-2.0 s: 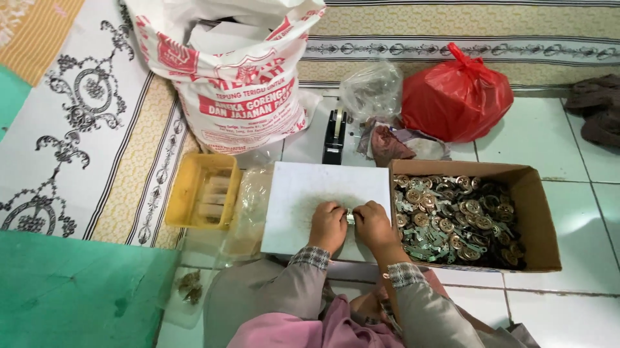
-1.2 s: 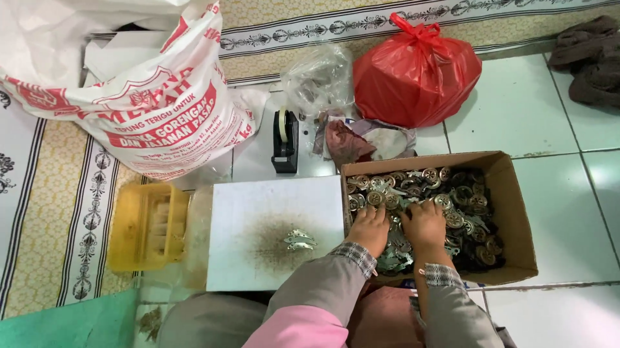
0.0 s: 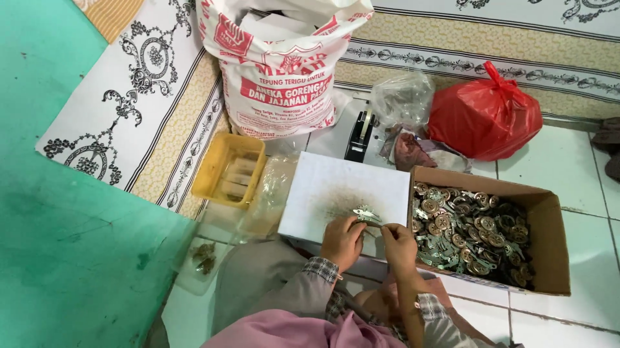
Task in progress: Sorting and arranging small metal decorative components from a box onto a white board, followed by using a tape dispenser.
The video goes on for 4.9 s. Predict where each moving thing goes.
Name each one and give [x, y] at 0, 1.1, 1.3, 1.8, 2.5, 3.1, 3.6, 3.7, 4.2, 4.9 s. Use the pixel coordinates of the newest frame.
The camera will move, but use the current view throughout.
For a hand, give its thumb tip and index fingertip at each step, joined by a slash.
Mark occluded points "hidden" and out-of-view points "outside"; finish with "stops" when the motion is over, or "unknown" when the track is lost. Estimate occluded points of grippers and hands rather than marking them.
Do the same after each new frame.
flat silver metal ornament: hidden hidden hidden hidden [376, 234] [378, 231] [359, 233] stops
left hand: [360, 234]/[364, 224] [437, 230]/[438, 225] [425, 231]/[426, 228] [435, 231]/[432, 229] [368, 259]/[369, 233] [378, 255]/[374, 232] [440, 248]/[436, 243] [434, 250]/[425, 246] [432, 246]/[439, 240] [411, 222]/[414, 219]
right hand: [385, 228]/[384, 229] [452, 221]/[452, 217] [445, 219]/[448, 215] [464, 233]/[462, 230] [387, 238]/[386, 236] [388, 236]/[389, 232] [455, 249]/[453, 248] [453, 249]/[453, 248] [447, 250]/[449, 248] [422, 232]/[420, 225]

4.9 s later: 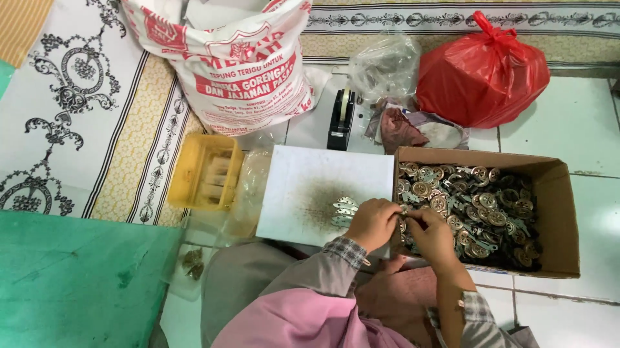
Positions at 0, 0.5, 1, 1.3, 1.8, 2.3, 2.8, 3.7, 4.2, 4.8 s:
flat silver metal ornament: [404, 214] [372, 210] [364, 210] [359, 210] [359, 210] [359, 210] [359, 210] hidden hidden hidden
flat silver metal ornament: hidden hidden hidden hidden hidden hidden [407, 222] [379, 220] [369, 217] [369, 217]
left hand: [394, 214]/[397, 211] [361, 219]/[364, 211] [401, 220]/[406, 212] [431, 229]/[436, 224] [421, 229]/[436, 217] [424, 226]/[431, 218] [398, 247]/[408, 225] [380, 242]/[381, 219] [437, 253]/[432, 249] [436, 255]/[424, 253]
right hand: [408, 221]/[407, 214] [381, 214]/[379, 209] [419, 206]/[417, 202] [459, 216]/[460, 214] [447, 218]/[454, 212] [446, 222]/[451, 219] [413, 228]/[414, 222] [388, 221]/[385, 216] [468, 252]/[460, 246] [456, 253]/[451, 254]

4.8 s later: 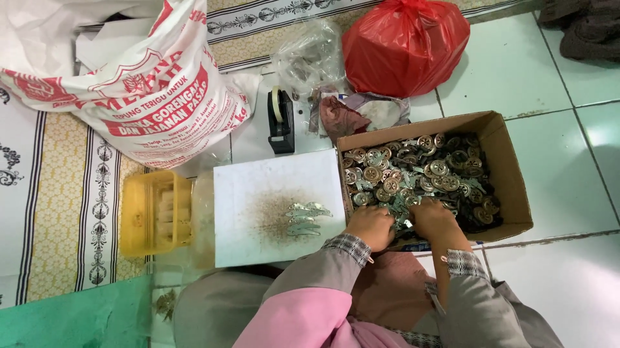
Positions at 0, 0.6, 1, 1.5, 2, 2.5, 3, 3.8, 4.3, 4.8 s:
flat silver metal ornament: hidden [392, 231] [333, 220] [325, 214] [322, 218] [322, 218] [322, 218] hidden hidden hidden
flat silver metal ornament: hidden hidden hidden hidden hidden hidden hidden [398, 221] [333, 222] [331, 221]
left hand: [394, 228]/[385, 228] [383, 228]/[385, 226] [322, 224]/[327, 218] [321, 225]/[319, 218] [386, 221]/[386, 218] [395, 240]/[386, 231] [401, 236]/[390, 237] [385, 236]/[387, 218] [316, 224]/[320, 221] [321, 233]/[318, 230]
right hand: [418, 217]/[415, 220] [402, 235]/[402, 229] [345, 223]/[342, 213] [337, 217]/[334, 209] [422, 205]/[418, 197] [421, 215]/[424, 215] [428, 215]/[428, 212] [408, 224]/[412, 219] [347, 225]/[347, 221] [347, 220]/[343, 214]

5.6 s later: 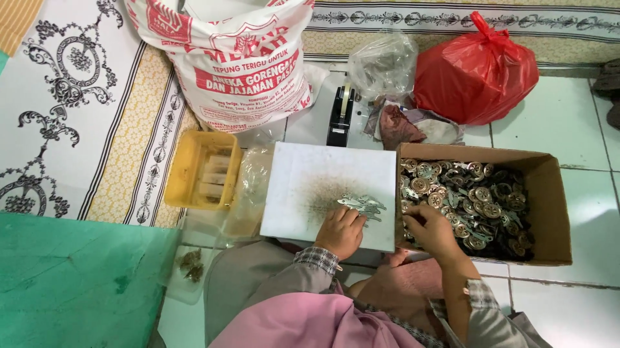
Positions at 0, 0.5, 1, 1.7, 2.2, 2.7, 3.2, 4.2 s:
flat silver metal ornament: hidden hidden hidden hidden [432, 234] [369, 218] [367, 221] hidden
left hand: [362, 224]/[363, 219] [411, 236]/[415, 229] [427, 249]/[419, 236] [431, 237]/[422, 240] [421, 255]/[424, 244] [362, 241]/[361, 220] [353, 243]/[353, 223] [224, 218]/[233, 213]
right hand: [405, 220]/[405, 215] [465, 232]/[464, 229] [440, 213]/[448, 203] [462, 233]/[464, 229] [443, 237]/[443, 232] [380, 218]/[381, 215] [375, 232]/[374, 224] [256, 223]/[250, 212]

